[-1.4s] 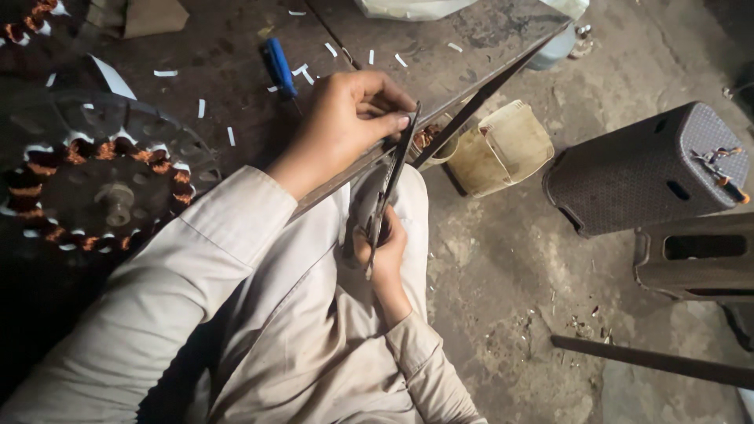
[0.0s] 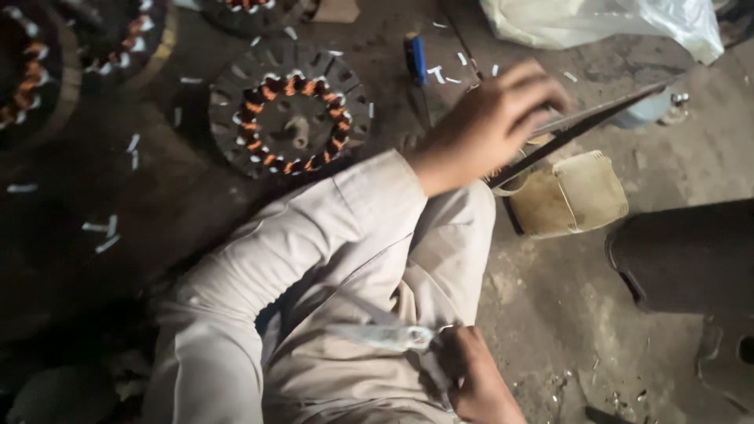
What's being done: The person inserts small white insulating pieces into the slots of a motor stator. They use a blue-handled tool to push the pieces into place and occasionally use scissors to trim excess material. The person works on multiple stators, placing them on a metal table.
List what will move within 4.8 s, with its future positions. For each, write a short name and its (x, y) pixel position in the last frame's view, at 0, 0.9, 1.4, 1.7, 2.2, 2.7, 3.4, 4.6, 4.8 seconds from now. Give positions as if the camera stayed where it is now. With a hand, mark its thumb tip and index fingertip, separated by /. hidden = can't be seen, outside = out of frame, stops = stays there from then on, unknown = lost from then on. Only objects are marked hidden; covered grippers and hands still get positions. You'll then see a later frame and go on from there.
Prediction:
large metal scissors: (412, 338) (391, 330) stops
copper-wound stator with metal shaft: (293, 122) (293, 122) (346, 140) (348, 143) (360, 161) (370, 161) (353, 159) (387, 194) (390, 193)
small white insulating piece: hidden (418, 199) (404, 172) (376, 157) (367, 169) (376, 158) (355, 160) (405, 202) hidden
left hand: (547, 119)/(556, 108) (240, 89)/(186, 47) (337, 151)/(308, 103) (335, 169)/(316, 102) (347, 180)/(340, 128) (360, 177)/(348, 130) (367, 173)/(333, 119) (378, 220)/(367, 165) (383, 218)/(367, 158)
right hand: (430, 372)/(442, 328) (423, 207)/(432, 193) (417, 185)/(432, 177) (401, 170)/(403, 161) (386, 181)/(380, 171) (407, 184)/(378, 163) (390, 183)/(426, 124) (391, 191)/(412, 151) (389, 190)/(412, 157)

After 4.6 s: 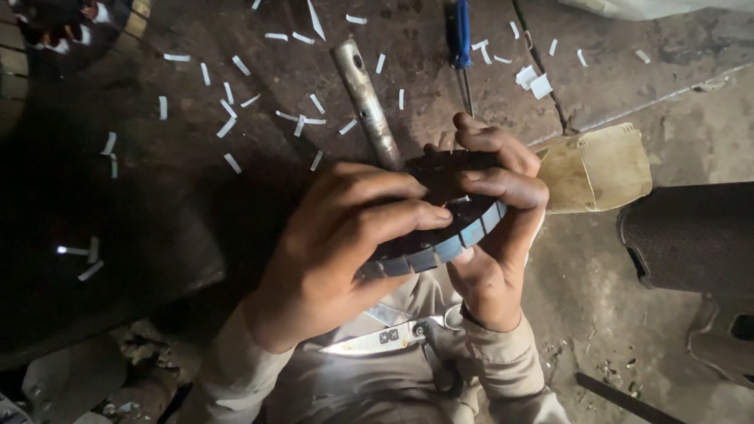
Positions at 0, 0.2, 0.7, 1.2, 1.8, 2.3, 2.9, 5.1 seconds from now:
copper-wound stator with metal shaft: (429, 217) (432, 216) (445, 198) (438, 191) (465, 189) (464, 170) (484, 167) (469, 150)
left hand: (423, 261)/(427, 214) (429, 258)/(427, 203) (436, 208)/(423, 187) (419, 203)/(413, 165) (444, 209)/(474, 169) (448, 197)/(457, 149) (464, 201)/(481, 143) (475, 210)/(458, 173)
right hand: (450, 243)/(475, 183) (448, 243)/(476, 192) (437, 222)/(505, 133) (429, 212)/(496, 146) (518, 211)/(518, 148) (463, 193)/(558, 84) (495, 194)/(542, 115) (455, 204)/(556, 119)

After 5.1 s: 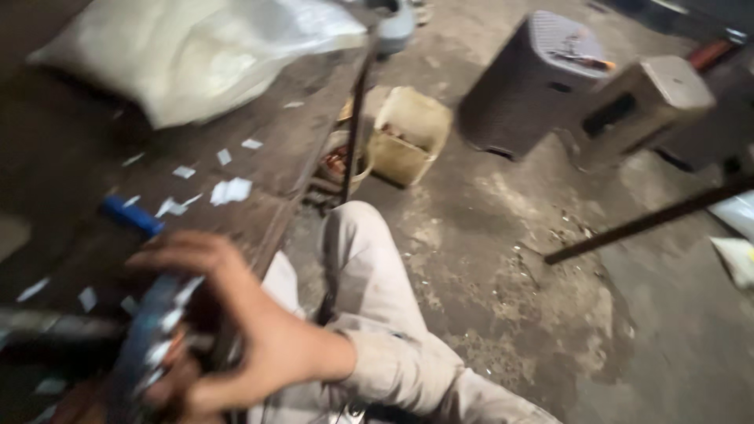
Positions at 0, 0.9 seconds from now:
copper-wound stator with metal shaft: (153, 342) (201, 314)
left hand: (232, 341)/(173, 353) (217, 339)/(143, 351)
right hand: (192, 375)/(172, 273) (204, 339)/(208, 210)

